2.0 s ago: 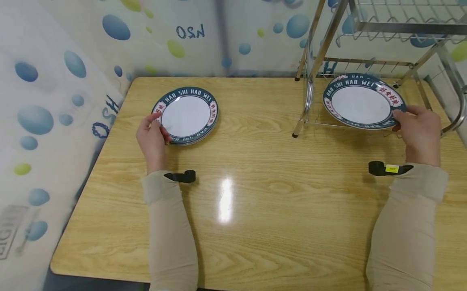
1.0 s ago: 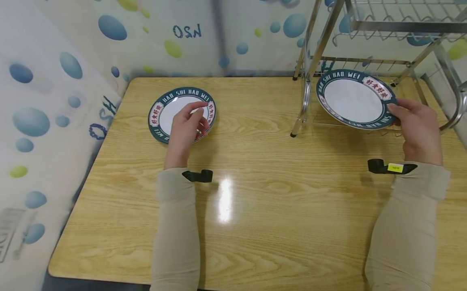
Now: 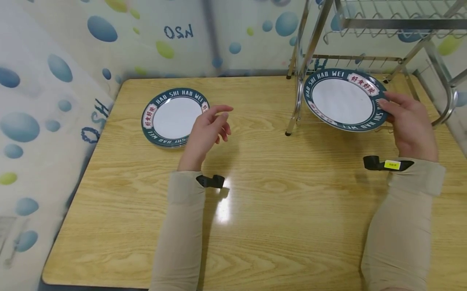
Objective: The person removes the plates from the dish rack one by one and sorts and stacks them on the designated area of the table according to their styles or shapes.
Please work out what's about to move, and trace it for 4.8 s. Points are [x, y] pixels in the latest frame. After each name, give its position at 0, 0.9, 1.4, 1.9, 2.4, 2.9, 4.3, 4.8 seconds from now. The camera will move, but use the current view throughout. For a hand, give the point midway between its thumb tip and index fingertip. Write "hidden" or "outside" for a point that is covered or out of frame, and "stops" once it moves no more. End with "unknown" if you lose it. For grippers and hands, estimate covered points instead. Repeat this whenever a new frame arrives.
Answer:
white plate with teal lettered rim: [345, 100] [342, 103] [338, 106] [334, 108] [330, 110] [324, 111] [314, 112] [309, 112]
left hand: [226, 111] [240, 114] [247, 114] [258, 118] [270, 121] [272, 120] [279, 119] [274, 117]
right hand: [376, 97] [372, 97] [370, 96] [365, 98] [359, 98] [353, 98] [350, 98] [348, 99]

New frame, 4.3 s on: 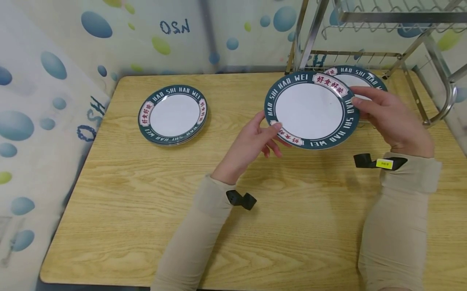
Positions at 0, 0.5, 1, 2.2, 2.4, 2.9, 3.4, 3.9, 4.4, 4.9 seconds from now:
white plate with teal lettered rim: [312, 110] [307, 110] [304, 110] [291, 109] [287, 107] [279, 105] [274, 101] [269, 100] [265, 99] [257, 97]
left hand: [276, 117] [271, 115] [267, 114] [256, 111] [251, 110] [245, 108] [240, 107] [236, 106] [233, 105] [227, 106]
right hand: [348, 95] [346, 96] [344, 99] [363, 89] [364, 89] [362, 92] [363, 92] [365, 92] [369, 92] [370, 93]

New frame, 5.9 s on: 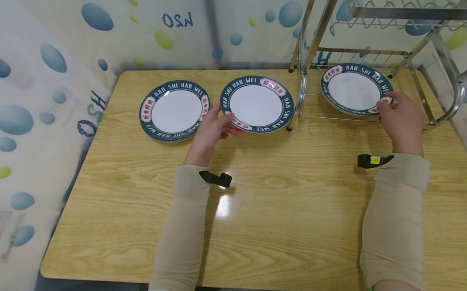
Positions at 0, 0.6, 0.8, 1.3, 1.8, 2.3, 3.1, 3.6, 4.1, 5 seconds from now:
white plate with teal lettered rim: [257, 104] [255, 107] [253, 108] [252, 111] [251, 113] stops
left hand: [229, 109] [229, 111] [228, 111] [227, 111] [227, 113] [226, 114] [226, 117] [226, 120] [224, 121] [222, 121]

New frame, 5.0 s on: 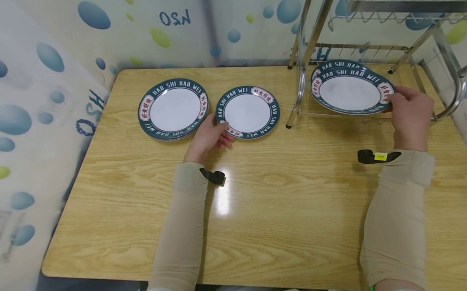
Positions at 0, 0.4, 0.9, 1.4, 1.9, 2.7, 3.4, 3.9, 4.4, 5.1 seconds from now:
white plate with teal lettered rim: [352, 91] [354, 87] [354, 88] [352, 90] [347, 94] [340, 98] [334, 101] [331, 103] [326, 105] [315, 105]
left hand: [221, 119] [215, 114] [217, 115] [214, 111] [218, 110] [246, 115] [269, 115] [283, 115] [287, 120] [282, 114]
right hand: [388, 89] [391, 87] [390, 85] [386, 82] [380, 81] [373, 80] [367, 80] [362, 79] [356, 80] [347, 83]

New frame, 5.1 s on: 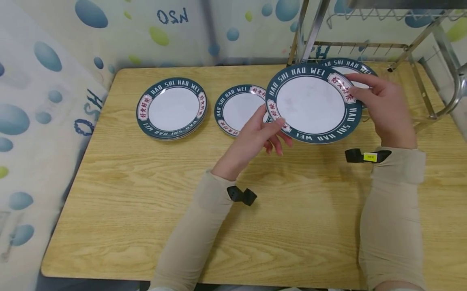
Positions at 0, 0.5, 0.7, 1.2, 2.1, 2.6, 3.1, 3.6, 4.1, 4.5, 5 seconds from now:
white plate with teal lettered rim: [314, 103] [307, 103] [306, 104] [303, 104] [297, 100] [292, 97] [284, 93] [277, 89] [268, 85] [254, 81] [245, 84]
left hand: [280, 113] [275, 110] [274, 110] [270, 109] [263, 107] [257, 105] [249, 101] [244, 97] [235, 96] [222, 92] [217, 94]
right hand: [345, 82] [341, 85] [342, 85] [341, 84] [353, 78] [367, 76] [376, 80] [379, 85] [384, 88] stops

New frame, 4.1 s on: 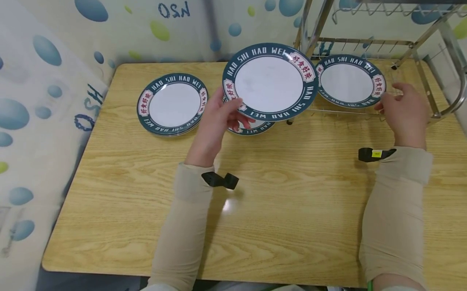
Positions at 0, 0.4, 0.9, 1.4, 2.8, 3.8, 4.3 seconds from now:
white plate with teal lettered rim: [270, 82] [256, 77] [247, 81] [245, 89] [247, 102] [247, 105] [247, 106]
left hand: [237, 93] [224, 88] [219, 91] [221, 97] [226, 108] [224, 111] [224, 113]
right hand: [388, 86] [387, 87] [386, 87] [384, 88] [378, 91] stops

